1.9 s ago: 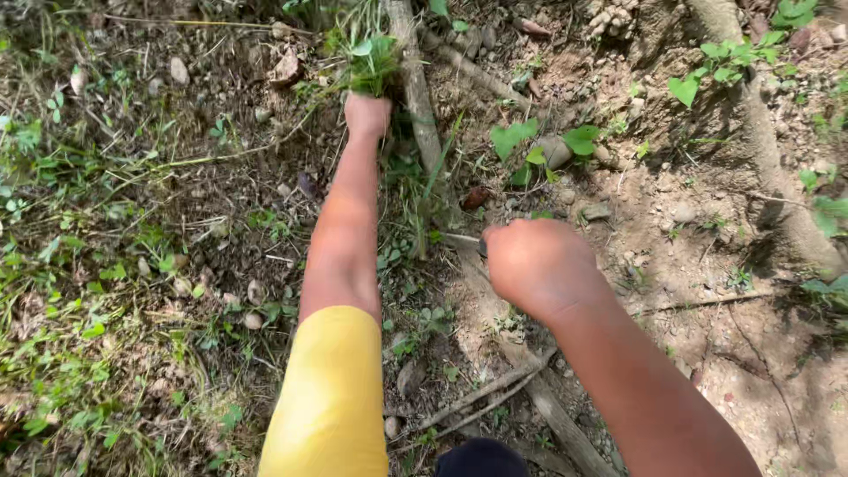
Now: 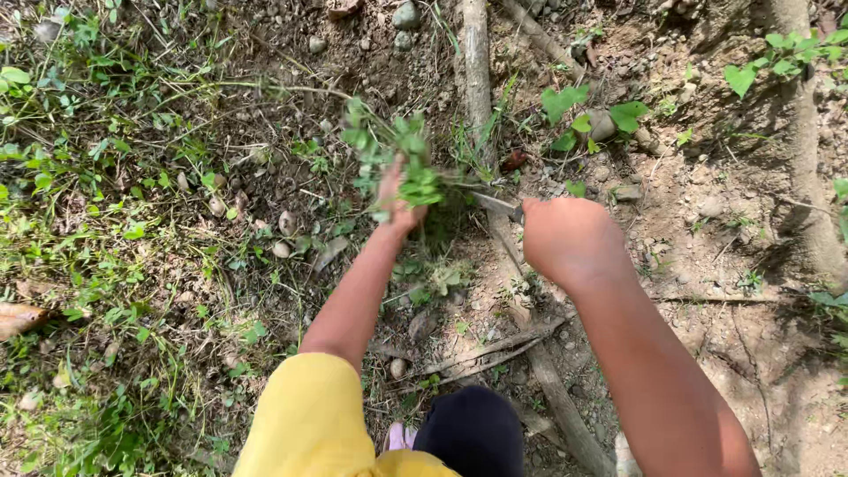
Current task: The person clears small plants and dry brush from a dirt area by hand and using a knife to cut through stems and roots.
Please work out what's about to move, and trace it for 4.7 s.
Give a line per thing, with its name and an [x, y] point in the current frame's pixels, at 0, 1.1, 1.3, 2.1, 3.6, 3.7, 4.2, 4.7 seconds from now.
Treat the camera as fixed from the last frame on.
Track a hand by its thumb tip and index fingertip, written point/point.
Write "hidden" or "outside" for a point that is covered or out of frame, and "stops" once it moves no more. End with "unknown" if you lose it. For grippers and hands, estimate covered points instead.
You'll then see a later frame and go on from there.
machete knife: [501, 205] [500, 213] [496, 214] [510, 268] [320, 316] [286, 342] outside outside
bunch of leafy green weeds: [401, 166] [414, 164] [422, 156] [368, 195] [240, 292] [250, 336] [60, 470] outside
left hand: [414, 189]/[397, 169] [402, 185]/[401, 167] [404, 184]/[399, 174] [379, 233]/[379, 235] [269, 325]/[270, 323] [269, 364]/[270, 360] outside outside
right hand: [544, 222]/[536, 222] [554, 234]/[542, 222] [545, 234]/[538, 227] [546, 328]/[559, 299] [353, 379]/[356, 338] [321, 403]/[322, 361] outside outside

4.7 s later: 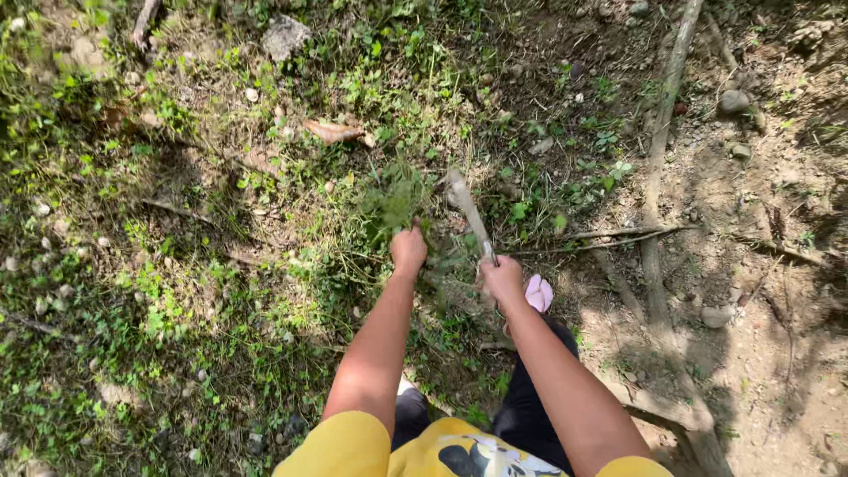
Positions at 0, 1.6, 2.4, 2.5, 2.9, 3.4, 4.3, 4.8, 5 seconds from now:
machete knife: [476, 225] [476, 181] [305, 360] [314, 310] [309, 262] [316, 284] [623, 116] outside outside
bunch of leafy green weeds: [399, 208] [289, 274] outside outside [227, 275] [250, 320] hidden hidden hidden
left hand: [415, 232]/[415, 222] [279, 255]/[291, 256] unknown
right hand: [484, 254]/[484, 258] [473, 223]/[473, 230] [348, 376]/[354, 376] [350, 343]/[358, 345] [337, 310]/[340, 307] [353, 318]/[354, 313] [620, 159]/[628, 141] outside outside

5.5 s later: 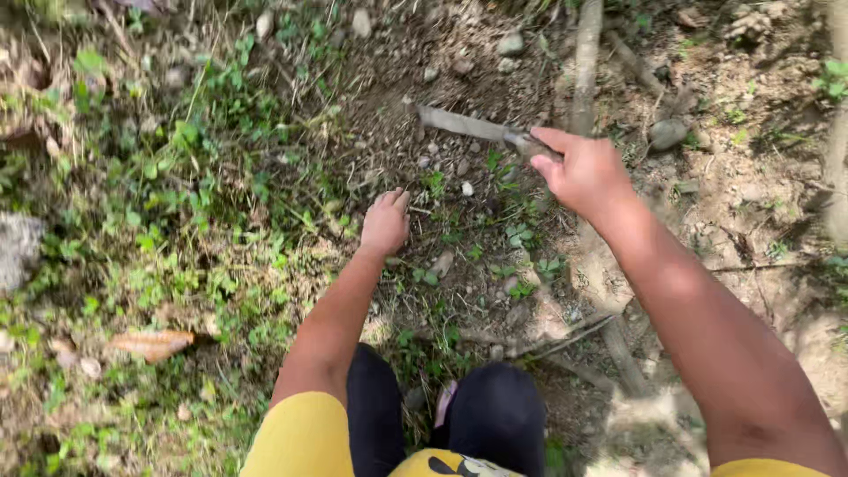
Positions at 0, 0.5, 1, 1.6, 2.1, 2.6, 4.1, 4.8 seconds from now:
machete knife: [484, 130] [578, 111] [586, 107] [577, 93] [572, 110] [554, 109] [541, 110] [543, 113]
bunch of grass and thin stems: hidden outside outside [561, 1] outside [378, 161] [445, 238] [437, 216]
left hand: [405, 219]/[405, 195] [522, 74]/[526, 43] outside outside [552, 5]/[548, 11] [360, 155]/[360, 124] [440, 238]/[441, 244] [422, 197]/[420, 191]
right hand: [535, 162]/[536, 131] [609, 150]/[618, 127] [614, 151]/[619, 124] [600, 129]/[605, 105] [592, 148]/[597, 121] [587, 138]/[594, 112] [565, 136]/[575, 121] [566, 135]/[578, 121]

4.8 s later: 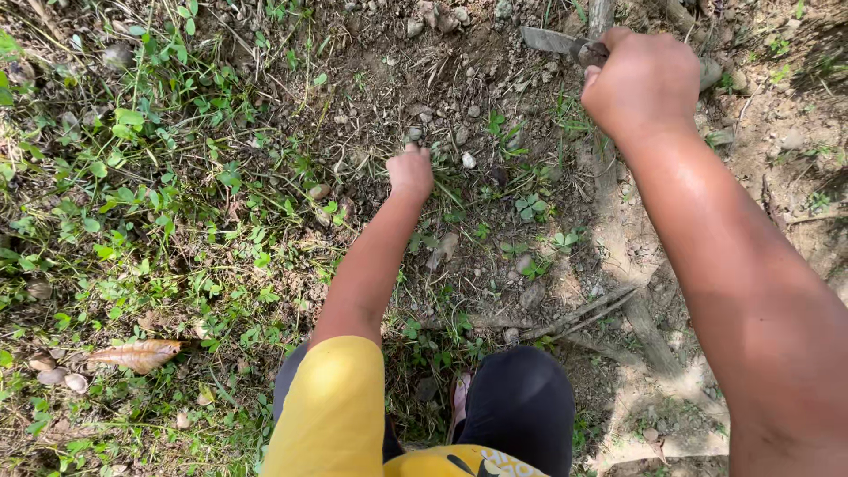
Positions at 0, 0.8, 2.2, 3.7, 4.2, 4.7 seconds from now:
bunch of grass and thin stems: [440, 186] [497, 152] [564, 151] [425, 226] [283, 185] [408, 137]
left hand: [421, 166]/[419, 159] [476, 164]/[475, 125] [543, 164]/[544, 162] [416, 245]/[417, 243] [305, 195]/[306, 181] [415, 165]/[414, 147]
right hand: [592, 69]/[607, 50] [585, 64]/[600, 38] [590, 53]/[603, 27] [582, 77]/[584, 80] [596, 64]/[601, 62] [591, 59]/[594, 53]

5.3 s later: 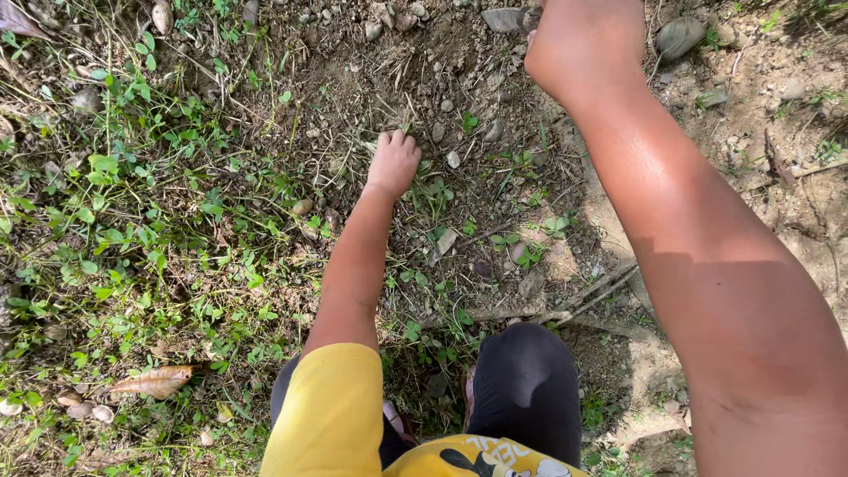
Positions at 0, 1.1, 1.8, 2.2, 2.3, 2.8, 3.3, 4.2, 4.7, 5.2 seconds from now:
machete knife: [513, 20] [510, 32] [518, 26] [511, 35] [515, 40] [511, 27] [507, 33] [516, 75] [524, 96] [516, 93]
bunch of grass and thin stems: [394, 135] [419, 238] [337, 163] [363, 257] [360, 220] [369, 147] [272, 219] [307, 47] [279, 100] [261, 81]
left hand: [410, 161]/[410, 155] [404, 238]/[401, 228] [306, 168]/[303, 172] [341, 270]/[338, 259] [337, 227]/[342, 208] [342, 149]/[339, 139] [263, 245]/[268, 247] [292, 76]/[292, 76] [282, 126]/[277, 127] [264, 119]/[261, 110]
right hand: [553, 35]/[552, 20] [550, 42]/[552, 31] [552, 46]/[564, 18] [543, 60]/[556, 30] [545, 59]/[557, 27] [550, 50]/[562, 19] [542, 76]/[555, 55] [551, 132]/[564, 94] [552, 165]/[568, 133] [530, 169]/[548, 140]

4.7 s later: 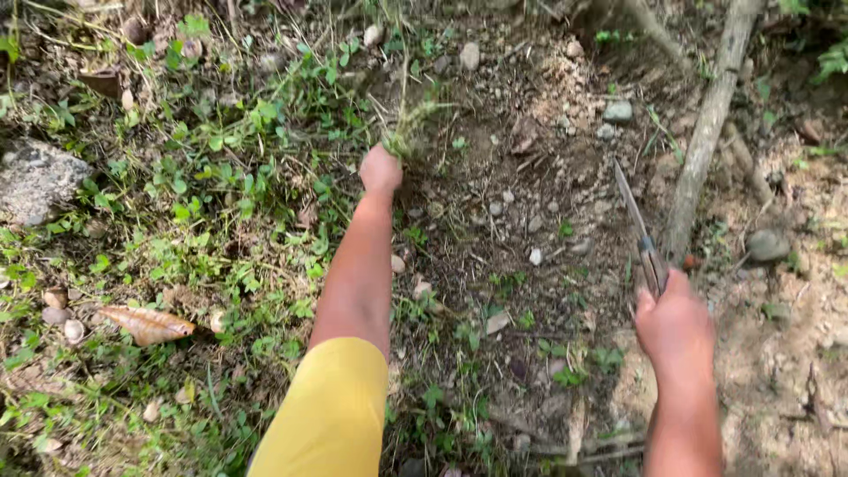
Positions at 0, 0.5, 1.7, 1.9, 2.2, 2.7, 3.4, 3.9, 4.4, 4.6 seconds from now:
machete knife: [637, 223] [631, 217] [525, 149] [604, 141] [574, 179] [550, 152] [548, 163] [532, 148] [529, 156] [528, 164]
bunch of grass and thin stems: [405, 129] [400, 108] [417, 126] [373, 114] [392, 104] [466, 89] [406, 237] hidden hidden hidden
left hand: [397, 149]/[390, 148] [385, 137]/[385, 129] [397, 146]/[393, 135] [374, 148]/[369, 142] [401, 111]/[388, 104] [446, 102]/[436, 100] [394, 255]/[399, 247] [185, 330]/[167, 327] [370, 195]/[374, 184] [356, 199]/[357, 204]
right hand: [640, 291]/[663, 270] [617, 285]/[642, 268] [529, 237]/[540, 230] [602, 229]/[622, 215] [614, 217]/[632, 198] [579, 189]/[611, 190] [573, 196]/[602, 189] [574, 162]/[595, 158] [567, 185]/[592, 188] [558, 192]/[588, 194]

